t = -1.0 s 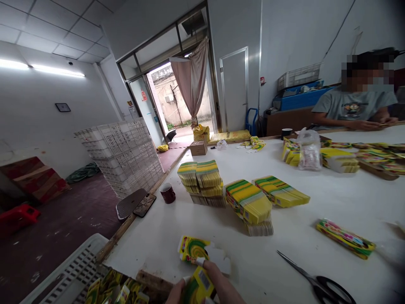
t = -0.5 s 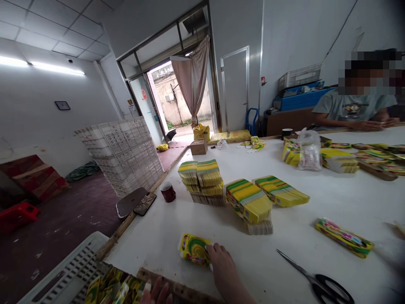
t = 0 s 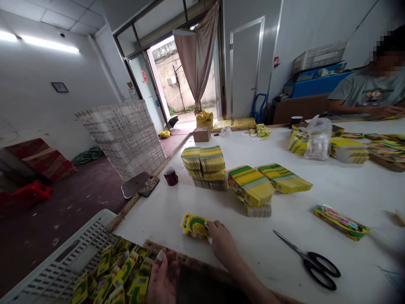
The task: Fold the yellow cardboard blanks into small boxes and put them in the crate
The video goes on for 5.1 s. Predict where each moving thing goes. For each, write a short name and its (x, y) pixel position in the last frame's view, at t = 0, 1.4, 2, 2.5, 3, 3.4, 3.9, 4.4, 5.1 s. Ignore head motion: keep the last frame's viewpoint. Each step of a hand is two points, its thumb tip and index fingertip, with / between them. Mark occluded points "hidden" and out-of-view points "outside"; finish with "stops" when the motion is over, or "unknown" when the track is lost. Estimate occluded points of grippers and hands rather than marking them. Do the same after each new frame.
yellow cardboard box blank: (198, 226) (178, 264) (200, 270) (209, 276) (202, 270) (213, 279) (210, 272) stops
right hand: (219, 238)/(207, 225) (191, 285)/(191, 273) (210, 274)/(204, 279) (218, 260)/(221, 261) (229, 269)/(212, 272) (209, 272)/(207, 264) (213, 266)/(212, 251) (219, 270)/(211, 261) (223, 277)/(217, 268)

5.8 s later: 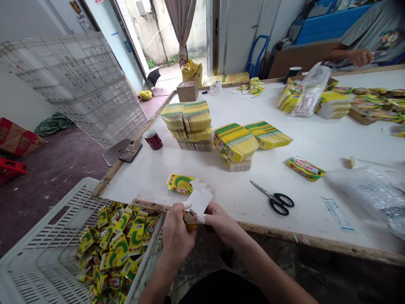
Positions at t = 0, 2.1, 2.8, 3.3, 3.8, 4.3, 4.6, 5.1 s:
yellow cardboard box blank: (183, 184) (182, 184) (165, 213) (183, 216) (177, 212) (186, 216) (182, 213) (191, 218)
left hand: (193, 219)/(187, 206) (169, 212)/(157, 202) (147, 217)/(164, 202) unknown
right hand: (194, 218)/(189, 206) (197, 194)/(189, 183) (176, 229)/(178, 218) (192, 215)/(190, 216) (194, 217)/(186, 211) (192, 203)/(187, 205) (201, 205)/(192, 204) (193, 208)/(188, 205)

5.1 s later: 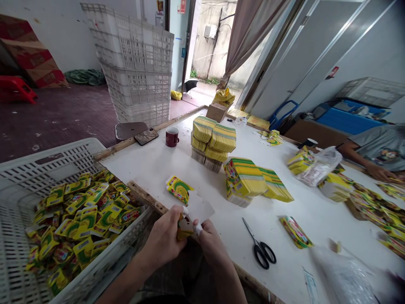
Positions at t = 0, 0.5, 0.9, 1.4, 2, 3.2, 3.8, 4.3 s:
yellow cardboard box blank: (187, 225) (188, 224) (185, 217) (182, 224) hidden hidden hidden hidden
yellow cardboard box blank: (180, 190) (180, 190) (180, 190) (180, 190) (180, 189) (166, 215) (176, 213) (175, 218)
left hand: (180, 233)/(185, 215) (183, 234)/(186, 210) (178, 226)/(181, 207) (184, 234)/(183, 212) (147, 200)/(119, 188) (161, 208)/(166, 199) (165, 206)/(172, 199) (166, 202)/(170, 198)
right hand: (194, 217)/(185, 212) (188, 222)/(185, 207) (192, 224)/(196, 201) (190, 231)/(183, 223) (191, 204)/(192, 189) (168, 231)/(174, 220) (178, 230)/(182, 223) (181, 224)/(180, 223)

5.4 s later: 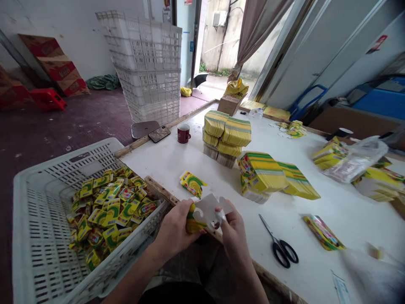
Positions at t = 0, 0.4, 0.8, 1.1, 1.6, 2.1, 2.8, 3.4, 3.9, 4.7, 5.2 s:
left hand: (202, 228)/(194, 200) (208, 231)/(191, 196) (203, 227)/(201, 211) (198, 226)/(198, 207) (191, 223)/(194, 205) (192, 226)/(195, 205) (199, 228)/(198, 204) (203, 228)/(199, 203) (203, 227)/(198, 202) (122, 197)/(144, 190) (160, 194)/(170, 190)
right hand: (216, 207)/(214, 206) (215, 209)/(194, 210) (201, 215)/(198, 203) (201, 218)/(199, 201) (207, 221)/(207, 199) (203, 227)/(202, 209) (207, 221)/(209, 196) (206, 219)/(209, 195) (207, 218)/(203, 206) (206, 199)/(206, 188) (202, 202)/(205, 187)

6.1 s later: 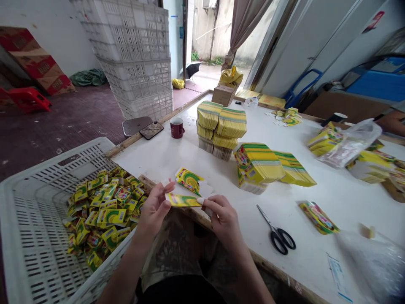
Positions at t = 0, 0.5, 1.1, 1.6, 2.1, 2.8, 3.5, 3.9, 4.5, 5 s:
yellow cardboard box blank: (184, 201) (186, 209) (195, 214) (197, 216) (192, 215) (192, 212) hidden hidden hidden hidden
yellow cardboard box blank: (192, 182) (192, 182) (192, 182) (192, 182) (192, 182) (192, 182) (189, 182) (164, 202) (170, 209) (176, 206)
left hand: (172, 200)/(172, 184) (194, 213)/(182, 191) (203, 228)/(188, 197) (201, 223)/(194, 205) (199, 224)/(200, 206) (191, 224)/(189, 204) (150, 194)/(161, 189) (161, 201)/(171, 192) (162, 213)/(173, 199) (166, 197)/(169, 193)
right hand: (205, 207)/(196, 205) (201, 226)/(195, 214) (203, 205)/(192, 206) (203, 210)/(201, 197) (190, 225)/(193, 198) (195, 222)/(192, 214) (203, 194)/(197, 183) (185, 218)/(188, 200) (179, 226)/(182, 215) (189, 215)/(191, 218)

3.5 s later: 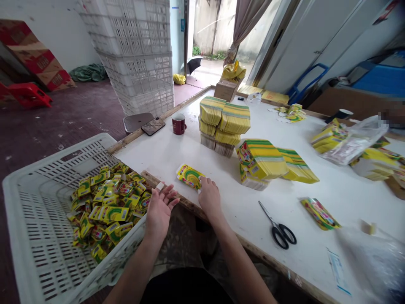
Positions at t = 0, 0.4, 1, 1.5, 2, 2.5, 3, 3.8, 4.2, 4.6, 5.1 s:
yellow cardboard box blank: (192, 177) (168, 196) (174, 203) (180, 201) (190, 211) (198, 214) (198, 206) (197, 205) (200, 205) (192, 198) (194, 213)
left hand: (153, 189)/(164, 184) (164, 196)/(174, 187) (166, 208)/(176, 194) (169, 192)/(172, 188) (198, 223)/(192, 198) (203, 226)/(193, 196) (196, 212)/(197, 195) (195, 206)/(200, 197) (196, 206)/(203, 197) (196, 206)/(186, 187) (192, 219)/(195, 204)
right hand: (205, 190)/(199, 179) (188, 213)/(191, 196) (182, 221)/(185, 209) (192, 210)/(193, 213) (208, 208)/(211, 196) (202, 207)/(198, 207) (204, 204)/(205, 209) (203, 205)/(203, 212) (207, 209)/(203, 207) (203, 209)/(198, 210) (198, 211)/(194, 195)

